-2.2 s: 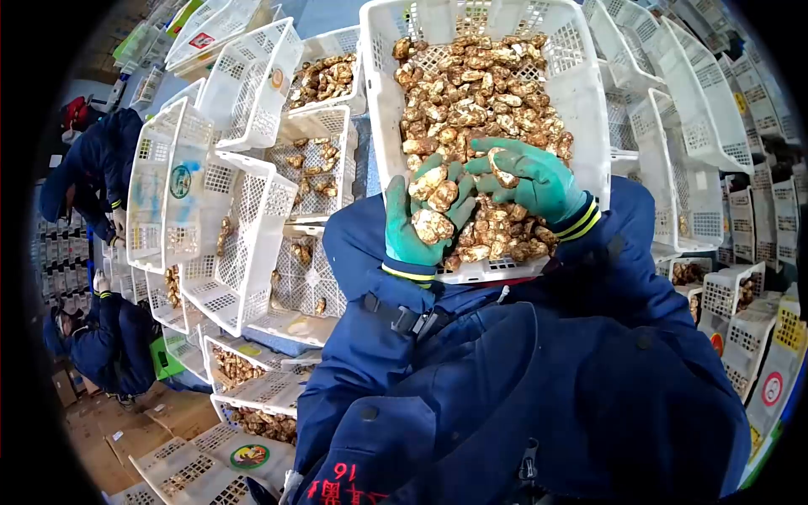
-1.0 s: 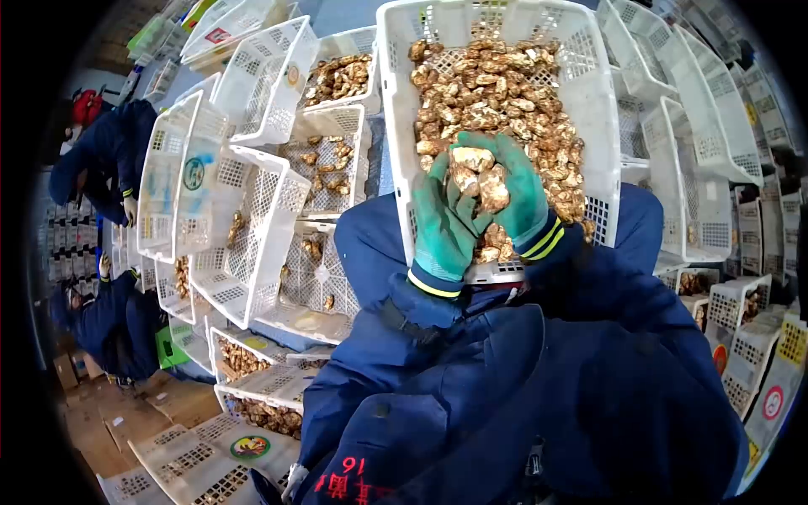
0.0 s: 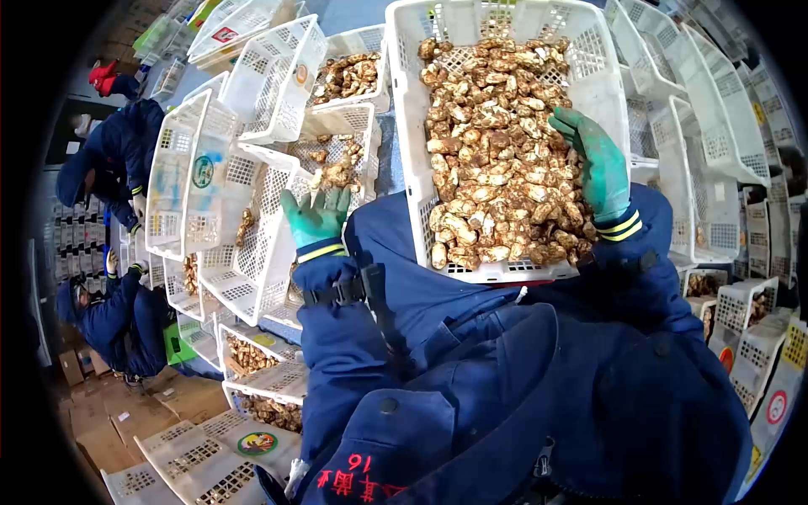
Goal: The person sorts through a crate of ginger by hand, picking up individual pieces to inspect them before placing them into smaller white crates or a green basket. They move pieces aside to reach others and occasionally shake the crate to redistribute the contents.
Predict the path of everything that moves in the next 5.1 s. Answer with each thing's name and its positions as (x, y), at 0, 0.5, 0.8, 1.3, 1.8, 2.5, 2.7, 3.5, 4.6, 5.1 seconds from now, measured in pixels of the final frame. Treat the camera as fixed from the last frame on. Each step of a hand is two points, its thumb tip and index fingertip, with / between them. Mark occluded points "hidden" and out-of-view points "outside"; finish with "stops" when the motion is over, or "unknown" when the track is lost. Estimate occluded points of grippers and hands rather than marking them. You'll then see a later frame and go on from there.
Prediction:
handful of ginger pieces: (336, 172) (343, 152) stops
left hand: (282, 188)/(314, 184) (435, 173)/(475, 170) (490, 190)/(523, 196) (470, 187)/(492, 175) (473, 189)/(498, 193) (470, 196)/(487, 181) (466, 197)/(480, 174) (465, 199)/(484, 185) (472, 197)/(492, 184) (460, 183)/(486, 170)
right hand: (588, 127)/(566, 111) (569, 108)/(563, 90) (528, 90)/(537, 82) (525, 107)/(526, 94) (531, 118)/(529, 99) (532, 115)/(537, 103) (539, 112)/(536, 93) (571, 120)/(564, 108) (525, 114)/(532, 100) (516, 131)/(514, 113)

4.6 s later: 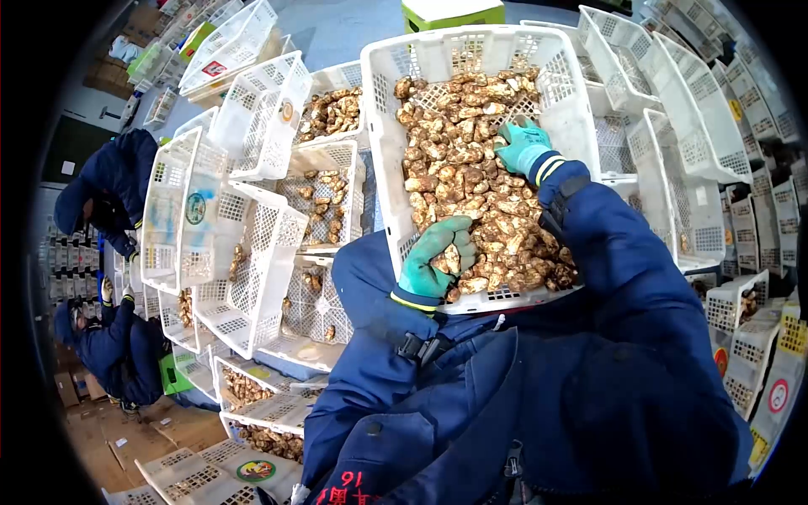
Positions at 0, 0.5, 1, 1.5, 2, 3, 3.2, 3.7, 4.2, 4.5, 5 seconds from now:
small bunch of ginger pieces: (446, 260) (451, 251) (453, 252) (455, 256) (456, 257) (447, 223) (476, 213) (679, 294) hidden hidden hidden
left hand: (445, 234)/(465, 220) (433, 223)/(459, 207) (443, 227)/(465, 219) (448, 230)/(469, 221) (449, 231)/(472, 221) (422, 226)/(419, 187) (374, 224)/(411, 187) (420, 211)/(453, 202) (425, 210)/(465, 205) (466, 221)/(491, 223) (434, 217)/(470, 216)
right hand: (498, 146)/(505, 131) (485, 167)/(484, 149) (498, 109)/(497, 81) (493, 110)/(502, 88) (477, 156)/(459, 162) (464, 203)/(442, 186) (508, 178)/(467, 178) (695, 288)/(682, 274) (681, 281)/(672, 275) (613, 182)/(600, 162) (500, 166)/(503, 148)

